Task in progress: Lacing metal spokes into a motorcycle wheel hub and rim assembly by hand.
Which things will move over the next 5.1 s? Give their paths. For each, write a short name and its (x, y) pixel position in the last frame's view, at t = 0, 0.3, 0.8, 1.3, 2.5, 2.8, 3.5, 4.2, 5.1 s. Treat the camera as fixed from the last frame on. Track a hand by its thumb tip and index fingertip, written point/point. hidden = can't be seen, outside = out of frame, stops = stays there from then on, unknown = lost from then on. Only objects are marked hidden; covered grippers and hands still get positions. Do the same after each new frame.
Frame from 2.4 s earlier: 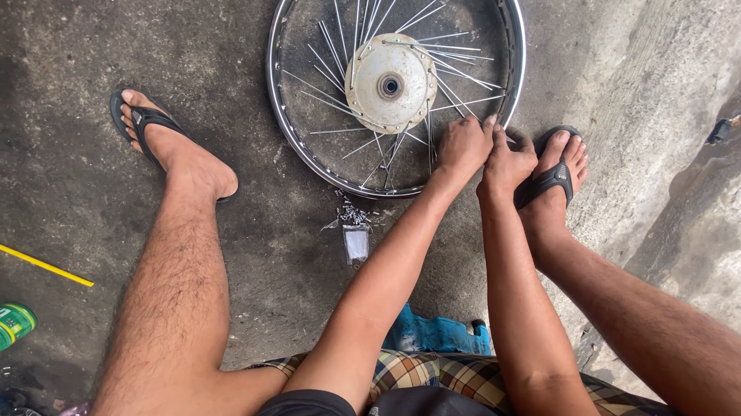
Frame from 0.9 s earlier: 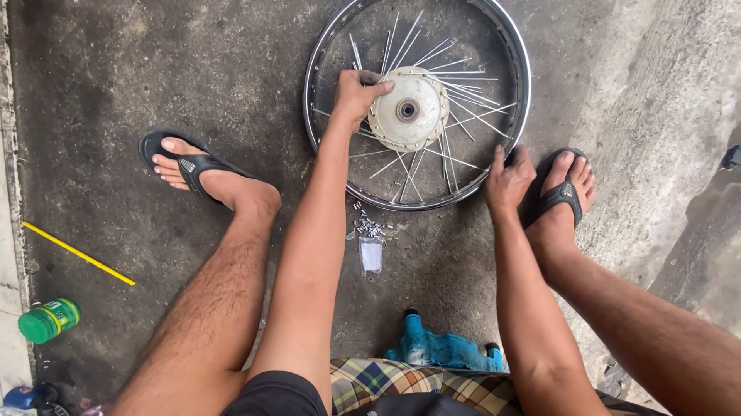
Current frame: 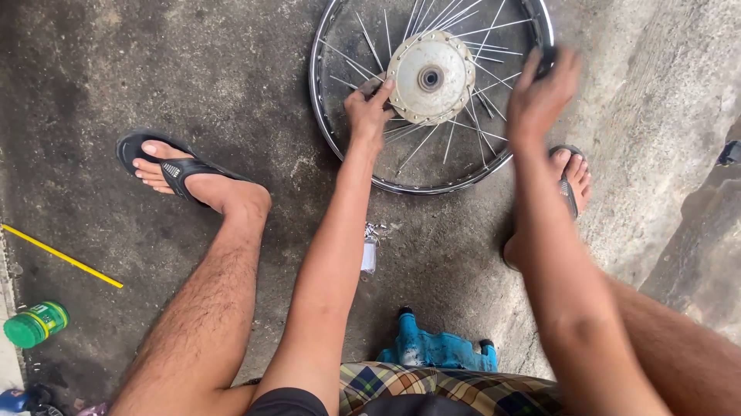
spoked motorcycle wheel with chrome rim and hub: (431, 79) (435, 79) (439, 76) (435, 77) (442, 79) (446, 80) (443, 86) (444, 75) (436, 70)
left hand: (390, 84)/(387, 80) (377, 89)/(373, 77) (433, 143)/(432, 148) (394, 109)/(399, 119) (393, 142)/(402, 143) (398, 140)/(386, 148) (422, 150)/(424, 158) (443, 176)/(440, 170) (435, 160)/(434, 159)
right hand: (536, 50)/(546, 47) (424, 123)/(413, 141) (444, 145)/(444, 147) (453, 147)/(445, 151) (444, 143)/(438, 141) (447, 143)/(439, 146) (430, 154)/(428, 155) (392, 233)/(393, 215) (458, 183)/(463, 189)

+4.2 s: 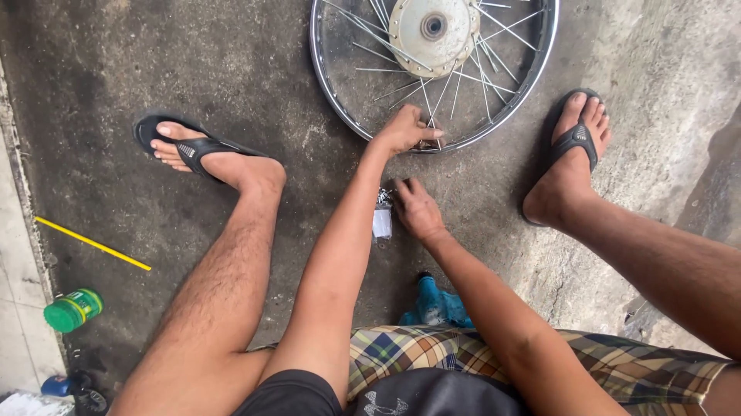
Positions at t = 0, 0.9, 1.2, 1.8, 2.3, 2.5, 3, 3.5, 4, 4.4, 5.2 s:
left hand: (442, 135)/(438, 130) (434, 121)/(433, 121) (433, 121)/(434, 119) (442, 130)/(437, 115) (445, 129)/(435, 105) (444, 127)/(434, 99) (445, 132)/(435, 97) (448, 131)/(436, 98) (430, 120)/(427, 117) (426, 131)/(425, 125) (425, 131)/(425, 127)
right hand: (396, 200)/(395, 181) (460, 144)/(467, 151) (455, 143)/(462, 147) (454, 145)/(456, 146) (451, 147)/(452, 148) (419, 162)/(419, 162) (410, 165)/(413, 169) (392, 196)/(390, 183) (394, 195)/(399, 179) (422, 153)/(428, 156) (425, 149)/(436, 150)

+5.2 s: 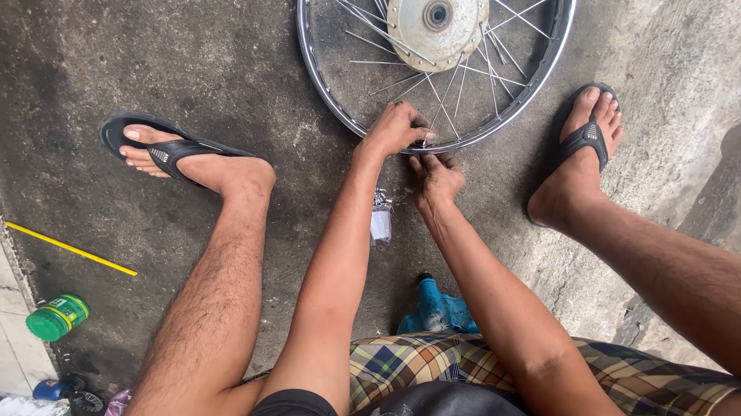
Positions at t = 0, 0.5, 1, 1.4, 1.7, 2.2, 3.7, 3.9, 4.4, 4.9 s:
left hand: (426, 135)/(427, 130) (419, 140)/(416, 135) (422, 139)/(419, 137) (428, 138)/(417, 136) (433, 133)/(421, 135) (428, 138)/(418, 136) (379, 45)/(384, 55) (375, 41)/(378, 46) (371, 28)/(373, 36) (341, 63)/(358, 68)
right hand: (426, 153)/(438, 153) (443, 155)/(437, 148) (443, 155)/(437, 149) (443, 155)/(436, 149) (443, 156)/(435, 149) (442, 155)/(436, 150) (412, 114)/(403, 105) (410, 114)/(401, 108) (406, 114)/(398, 109) (412, 115)/(404, 107)

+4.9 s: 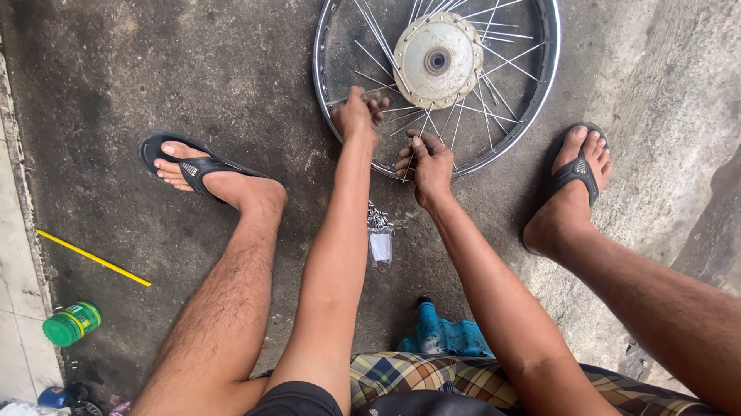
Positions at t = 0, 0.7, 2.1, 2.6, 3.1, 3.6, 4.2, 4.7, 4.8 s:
left hand: (357, 91)/(373, 96) (386, 101)/(388, 116) (400, 147)/(395, 135) (400, 147)/(400, 141) (395, 149)/(391, 136) (396, 149)/(392, 140) stops
right hand: (419, 138)/(412, 130) (419, 139)/(413, 140) (379, 197)/(372, 183) (375, 196)/(375, 195) (403, 178)/(406, 179) (395, 175)/(391, 175) (392, 173)/(391, 175) (390, 170)/(391, 170) (390, 168)/(392, 168)

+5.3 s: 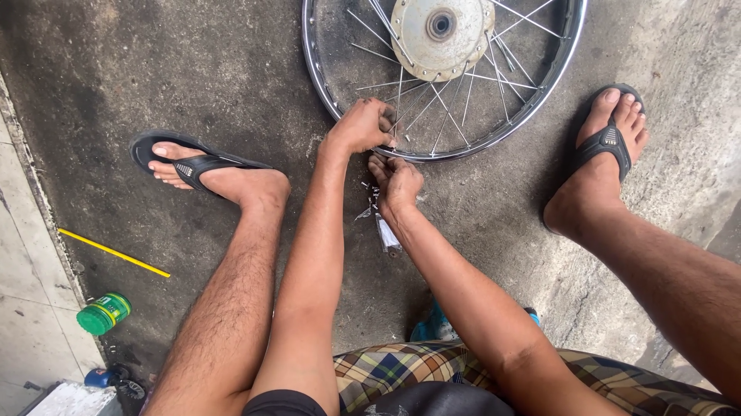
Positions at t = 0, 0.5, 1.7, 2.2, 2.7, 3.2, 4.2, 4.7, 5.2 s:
small metal spoke nipple: hidden hidden hidden hidden (377, 159) (432, 163) (419, 159) stops
left hand: (390, 145)/(390, 131) (392, 145)/(389, 132) (392, 145)/(389, 131) (383, 125)/(382, 132) (386, 137)/(387, 131) (434, 142)/(433, 134) (430, 139)/(429, 136) (432, 139)/(430, 136) (434, 144)/(424, 138)
right hand: (392, 161)/(395, 159) (393, 164)/(397, 160) (412, 139)/(410, 138) (375, 159)/(381, 158) (395, 166)/(390, 163) (451, 160)/(451, 162) (427, 156)/(428, 160) stops

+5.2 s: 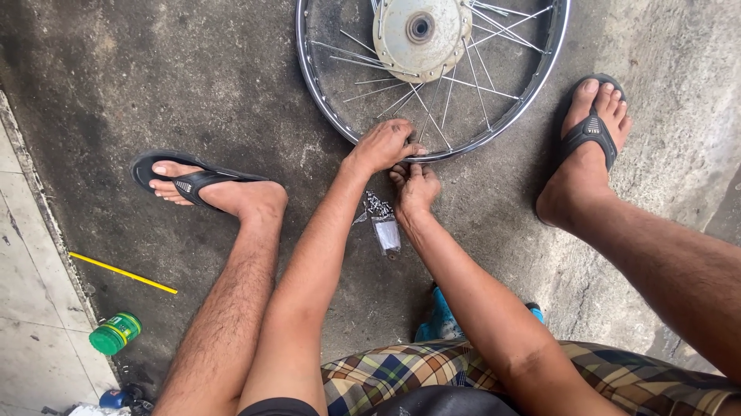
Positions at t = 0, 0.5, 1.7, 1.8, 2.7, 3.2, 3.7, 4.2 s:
spoked motorcycle wheel with chrome rim and hub: (424, 29) (424, 30) (426, 34) (425, 36) (420, 34) (424, 35) (415, 41) (413, 41)
left hand: (420, 148)/(409, 143) (413, 150)/(408, 144) (415, 155)/(410, 149) (423, 152)/(410, 151) (377, 82)/(385, 71) (396, 125)/(394, 118) (362, 67)/(368, 80) (359, 41)/(362, 47)
right hand: (417, 162)/(413, 162) (414, 163)/(412, 164) (412, 167)/(412, 168) (415, 170)/(412, 170) (377, 169)/(374, 178) (415, 102)/(409, 102) (400, 122)/(391, 124) (395, 127)/(386, 125)

